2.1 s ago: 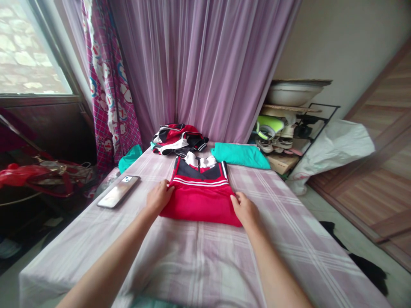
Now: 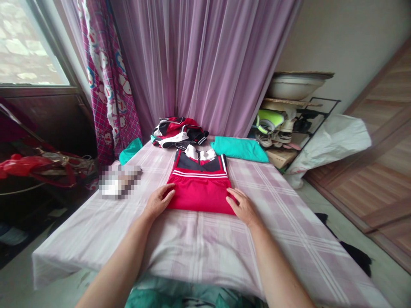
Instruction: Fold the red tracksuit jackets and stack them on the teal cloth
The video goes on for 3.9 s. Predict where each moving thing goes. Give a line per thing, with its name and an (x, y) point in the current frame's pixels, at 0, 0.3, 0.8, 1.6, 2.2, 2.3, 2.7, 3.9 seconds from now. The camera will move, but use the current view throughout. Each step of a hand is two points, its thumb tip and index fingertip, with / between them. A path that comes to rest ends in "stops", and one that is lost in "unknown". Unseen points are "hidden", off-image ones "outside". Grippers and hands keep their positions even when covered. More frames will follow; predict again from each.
left hand: (174, 190)/(176, 186) (176, 209)/(176, 188) (168, 206)/(169, 192) (157, 189)/(159, 191) unknown
right hand: (227, 197)/(225, 190) (228, 212)/(226, 193) (233, 211)/(227, 194) (242, 196)/(240, 192) (221, 165)/(226, 164) (219, 170)/(225, 168) (203, 159)/(205, 152) (218, 181)/(222, 173)

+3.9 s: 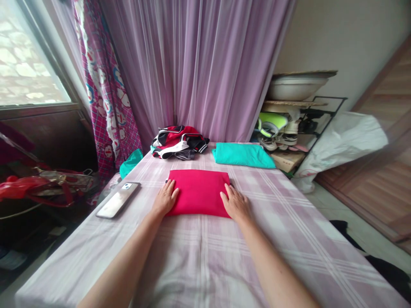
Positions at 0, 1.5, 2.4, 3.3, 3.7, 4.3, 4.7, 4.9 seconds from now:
left hand: (177, 189)/(175, 181) (163, 208)/(163, 209) (155, 205)/(160, 209) (159, 209)/(160, 213) (159, 207)/(159, 214) (167, 210)/(168, 204) stops
right hand: (222, 193)/(226, 184) (237, 206)/(237, 210) (244, 206)/(242, 204) (240, 210)/(243, 219) (241, 209)/(241, 217) (220, 212)/(217, 205) (217, 212)/(214, 204) (219, 209)/(217, 201)

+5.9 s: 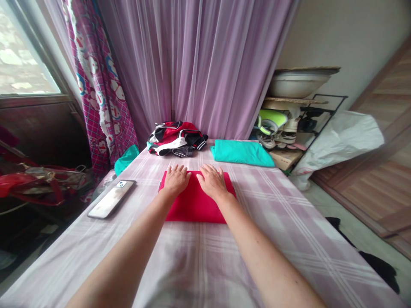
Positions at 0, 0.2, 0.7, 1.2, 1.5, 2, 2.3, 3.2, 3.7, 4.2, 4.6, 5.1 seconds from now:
left hand: (190, 174)/(189, 171) (189, 177)/(186, 174) (182, 178)/(179, 174) (181, 178)/(178, 174) (181, 178)/(178, 174) (193, 182)/(192, 176) (196, 185)/(194, 178) stops
right hand: (198, 175)/(196, 169) (199, 176)/(200, 173) (209, 175)/(208, 177) (210, 176)/(209, 175) (204, 173)/(204, 167) (197, 180)/(197, 174) (197, 180)/(197, 174) (205, 179)/(205, 175) (202, 178)/(200, 172) (201, 179)/(200, 174) (198, 178)/(196, 175) (199, 179)/(197, 176)

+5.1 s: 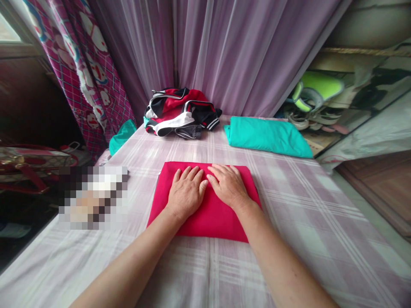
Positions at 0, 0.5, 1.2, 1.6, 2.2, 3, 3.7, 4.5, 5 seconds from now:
right hand: (209, 174)/(206, 168) (208, 174)/(206, 168) (218, 172)/(215, 166) (226, 167)/(222, 162) (215, 172)/(211, 166) (215, 173)/(211, 166) (222, 171)/(220, 166) (220, 167)/(216, 160) (210, 174)/(207, 166)

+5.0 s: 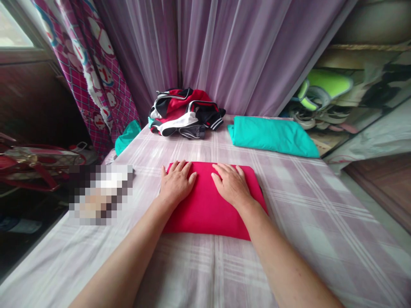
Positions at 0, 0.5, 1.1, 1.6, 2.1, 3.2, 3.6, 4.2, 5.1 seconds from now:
red tracksuit jacket: (209, 198) (208, 199) (209, 199) (210, 198) (209, 198) (209, 194) (208, 195) (209, 196) (278, 113)
left hand: (195, 172)/(192, 163) (189, 171)/(185, 162) (212, 182)/(211, 172) (213, 183)/(211, 172) (212, 184)/(210, 173) (191, 191)/(190, 176) (161, 205)/(159, 199) (165, 205)/(166, 202) (241, 119)/(237, 114)

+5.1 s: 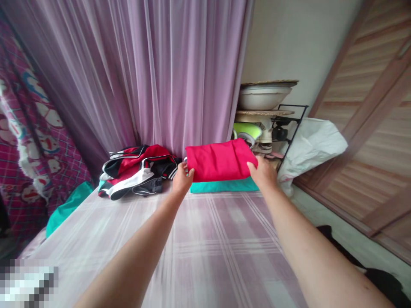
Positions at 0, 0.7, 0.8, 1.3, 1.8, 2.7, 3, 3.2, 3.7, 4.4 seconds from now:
red tracksuit jacket: (220, 162) (224, 174) stops
red tracksuit jacket: (139, 169) (139, 169) (139, 169) (139, 169) (140, 171) (137, 189) (142, 186) (137, 189) (147, 221) (158, 218)
left hand: (190, 172)/(187, 167) (183, 218)/(188, 214) (177, 218)/(182, 213) (117, 196)/(114, 191) (117, 199)/(119, 199) (107, 199)/(98, 188) (125, 192)/(126, 193) (147, 223)/(148, 225) (189, 278)/(191, 281) (122, 269)/(127, 260)
right hand: (249, 164)/(253, 160) (222, 208)/(220, 201) (215, 210)/(211, 203) (206, 213)/(201, 212) (207, 212)/(202, 210) (207, 230)/(200, 230) (207, 230)/(199, 229) (208, 228)/(202, 226) (220, 257)/(213, 254) (230, 235)/(228, 236)

